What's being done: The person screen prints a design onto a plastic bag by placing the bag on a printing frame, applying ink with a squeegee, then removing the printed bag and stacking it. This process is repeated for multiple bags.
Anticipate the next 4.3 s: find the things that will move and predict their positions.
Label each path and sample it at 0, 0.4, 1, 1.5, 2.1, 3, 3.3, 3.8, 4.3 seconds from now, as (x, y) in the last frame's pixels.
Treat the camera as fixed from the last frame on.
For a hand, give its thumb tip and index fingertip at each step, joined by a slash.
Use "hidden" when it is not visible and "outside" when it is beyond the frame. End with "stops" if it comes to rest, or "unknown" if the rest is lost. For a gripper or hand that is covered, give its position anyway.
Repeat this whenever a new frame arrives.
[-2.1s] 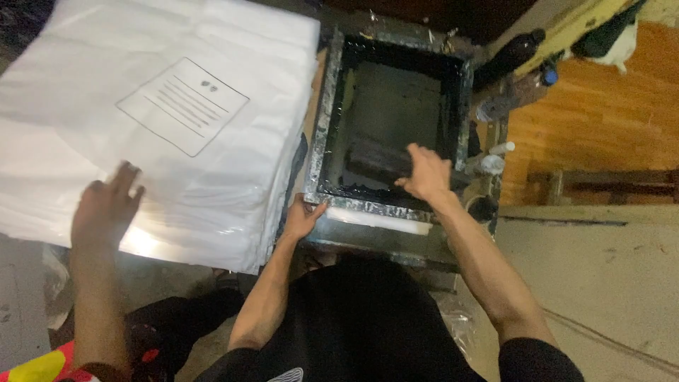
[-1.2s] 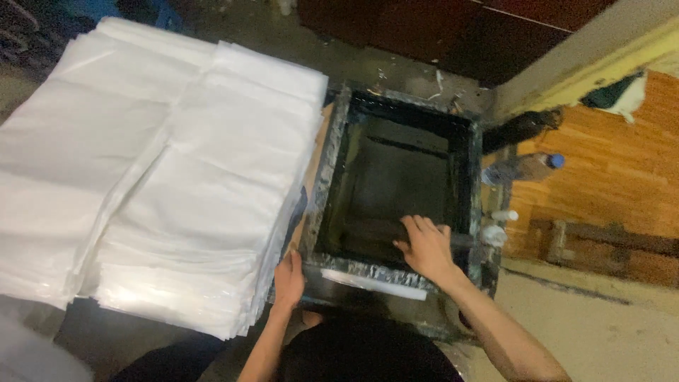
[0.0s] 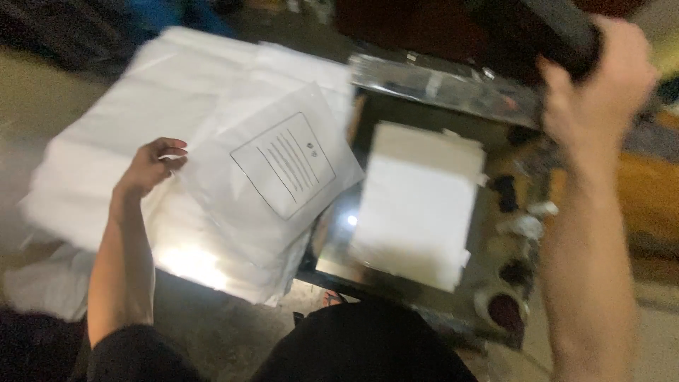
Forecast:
black squeegee: (568, 37) (517, 164) (462, 116) (424, 233) (441, 184) (558, 127) (615, 96) (619, 66) (477, 216)
hinged screen printing frame: (451, 85) (451, 151) (429, 185) (426, 179) (426, 178) (490, 145) (520, 123) (527, 109) (445, 180)
translucent white plastic bag: (271, 175) (199, 153) (199, 153) (199, 153) (199, 153) (199, 153) (199, 153) hidden hidden
translucent white plastic bag: (417, 205) (417, 205) hidden hidden hidden (426, 226) (432, 208) (298, 170) (162, 228)
left hand: (183, 164)/(185, 148) (268, 192)/(262, 176) (357, 253)/(345, 235) (355, 249)/(333, 230) (352, 251)/(335, 239) (385, 222)/(377, 201) (381, 238)/(377, 235) (205, 150)/(215, 139) (364, 238)/(329, 212)
right hand: (544, 57)/(585, 22) (524, 190)/(543, 155) (447, 126)/(460, 109) (419, 244)/(423, 223) (436, 189)/(438, 173) (537, 140)/(576, 105) (567, 89)/(611, 79) (567, 65)/(622, 45) (464, 224)/(475, 201)

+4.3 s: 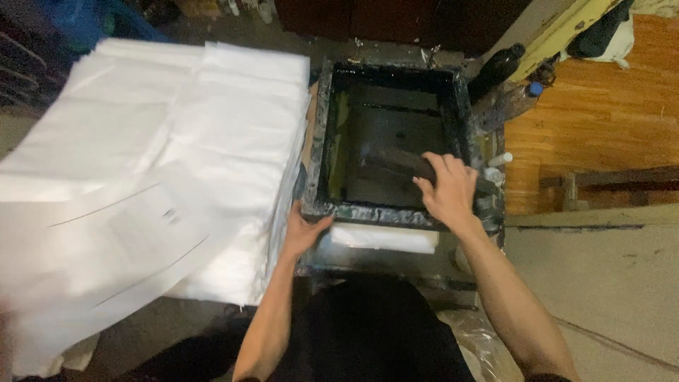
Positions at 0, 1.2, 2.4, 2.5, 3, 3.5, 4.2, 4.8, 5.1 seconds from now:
black squeegee: (430, 170) (407, 205) outside outside (427, 188) (395, 71) (392, 198) (398, 107) (394, 197)
hinged screen printing frame: (395, 143) (389, 149) (449, 50) (458, 34) (401, 139) (381, 150) stops
translucent white plastic bag: (384, 238) hidden (244, 173) (210, 175) (162, 163) stops
left hand: (332, 217)/(294, 202) (309, 216)/(303, 221) (148, 176)/(154, 163) (106, 184)/(108, 169) (324, 225)/(309, 204) (331, 234)/(317, 216) (327, 230)/(307, 224) stops
right hand: (420, 180)/(425, 156) (396, 213)/(397, 196) unknown

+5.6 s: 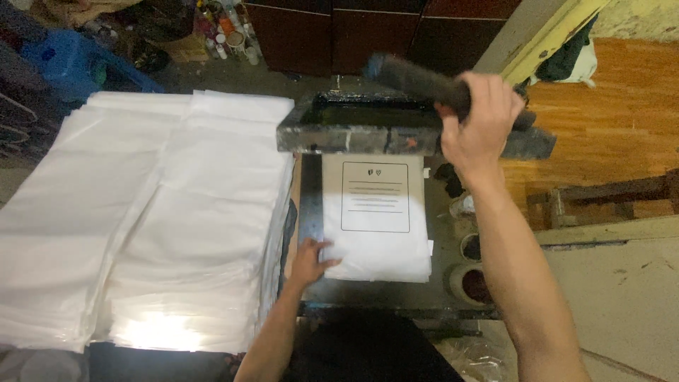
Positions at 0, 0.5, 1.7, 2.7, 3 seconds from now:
black squeegee: (448, 91) (459, 18) (453, 62) (377, 131) (380, 228)
hinged screen printing frame: (408, 125) (425, 81) (413, 122) (373, 183) (371, 180)
translucent white plastic bag: (376, 214) (352, 207) (168, 245) hidden hidden
left hand: (339, 253)/(333, 239) (266, 229)/(273, 216) (96, 237)/(65, 224) (330, 269)/(308, 260) (330, 267)/(308, 264)
right hand: (443, 103)/(459, 81) (448, 37)/(471, 1) (442, 88)/(462, 54) (374, 150)/(373, 126) (376, 233)/(374, 213)

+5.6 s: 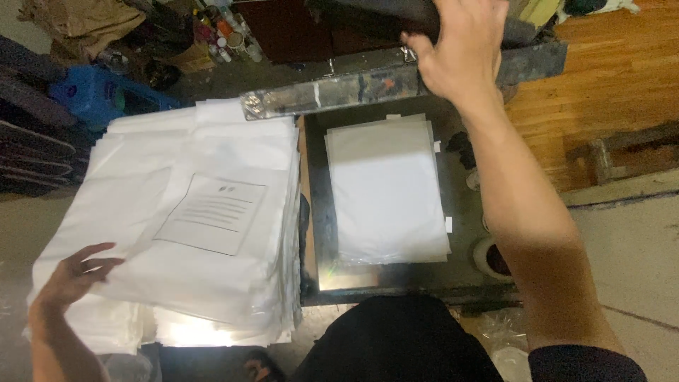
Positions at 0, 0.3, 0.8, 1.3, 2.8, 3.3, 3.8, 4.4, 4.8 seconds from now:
black squeegee: hidden (415, 155) (389, 221) (386, 153) hidden hidden outside (412, 1) (407, 6)
hinged screen printing frame: hidden (384, 145) (375, 160) (377, 165) hidden hidden (398, 60) (398, 69) (395, 74)
translucent white plastic bag: (202, 233) (100, 292) (100, 292) hidden hidden hidden hidden hidden hidden
translucent white plastic bag: (386, 191) (386, 191) hidden hidden (364, 192) (282, 223) (212, 251) (212, 251) hidden
left hand: (106, 275)/(116, 244) (238, 258)/(229, 235) (331, 252)/(317, 250) (312, 244)/(315, 248) (327, 233)/(319, 237) (190, 243)/(193, 233) (286, 238)/(266, 222) (368, 222)/(330, 205) (343, 217)/(339, 219)

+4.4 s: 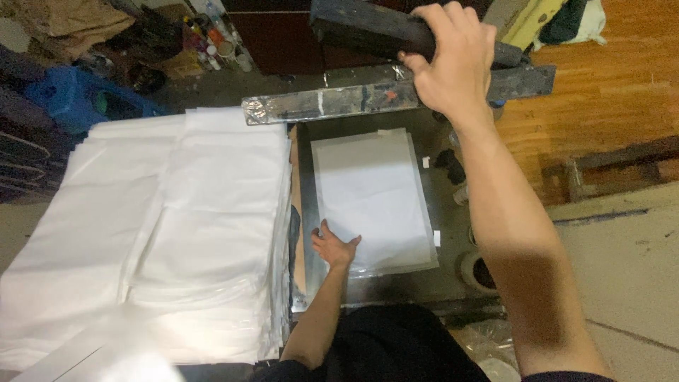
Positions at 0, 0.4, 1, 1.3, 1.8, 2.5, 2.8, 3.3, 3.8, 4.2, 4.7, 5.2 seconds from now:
black squeegee: (414, 36) (409, 40) (408, 47) (407, 43) (408, 39) (410, 43) (407, 44) (412, 151) (403, 220) (382, 198) (384, 216) (419, 132)
hinged screen printing frame: (399, 97) (396, 101) (390, 107) (390, 103) (391, 101) (390, 104) (390, 103) (385, 157) (372, 190) (372, 181) (375, 189) (386, 145)
translucent white plastic bag: (373, 204) (375, 206) (373, 212) (377, 212) (375, 207) (377, 202) (378, 200) (381, 235) hidden hidden hidden (383, 233)
left hand: (361, 237)/(323, 220) (336, 232)/(332, 234) (331, 238)/(320, 225) (331, 241)/(325, 218) (336, 236)/(322, 224) (335, 238)/(321, 230) (333, 241)/(324, 231) (326, 244)/(317, 236) (336, 279)/(311, 273) (335, 273)/(308, 269) (336, 275)/(314, 273) (341, 247)/(328, 233)
right hand: (403, 56)/(414, 20) (400, 62)/(411, 24) (399, 68)/(408, 29) (397, 66)/(407, 27) (398, 64)/(408, 24) (398, 67)/(410, 29) (397, 67)/(410, 27) (412, 162)/(414, 141) (398, 237)/(398, 205) (379, 207)/(375, 189) (381, 228)/(378, 210) (418, 142)/(420, 121)

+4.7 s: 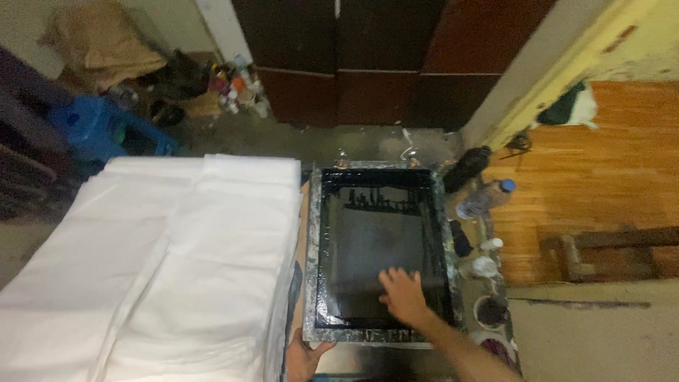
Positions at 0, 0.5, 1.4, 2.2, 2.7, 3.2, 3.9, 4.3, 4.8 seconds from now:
black squeegee: (388, 283) (438, 220) (443, 137) (401, 319) (382, 197) (390, 291) (384, 203) (418, 298) (467, 174)
hinged screen printing frame: (380, 253) (405, 227) (420, 185) (375, 248) (374, 245) (369, 232) (376, 238) (380, 245) (421, 212)
translucent white plastic bag: hidden (388, 304) (214, 297) outside hidden hidden hidden hidden hidden
translucent white plastic bag: hidden hidden (378, 306) hidden hidden hidden hidden hidden (385, 277)
left hand: (333, 341)/(309, 336) (344, 315)/(331, 297) (116, 335)/(124, 318) (333, 344)/(313, 322) (333, 341)/(312, 321) (328, 339)/(305, 326) (331, 337)/(307, 327) (324, 318)/(292, 309) (333, 326)/(318, 323)
right hand: (384, 296)/(382, 276) (437, 228)/(440, 210) (430, 152)/(444, 122) (408, 324)/(398, 308) (380, 214)/(379, 192) (386, 313)/(384, 286) (379, 221)/(380, 197) (421, 307)/(422, 284) (446, 183)/(470, 165)

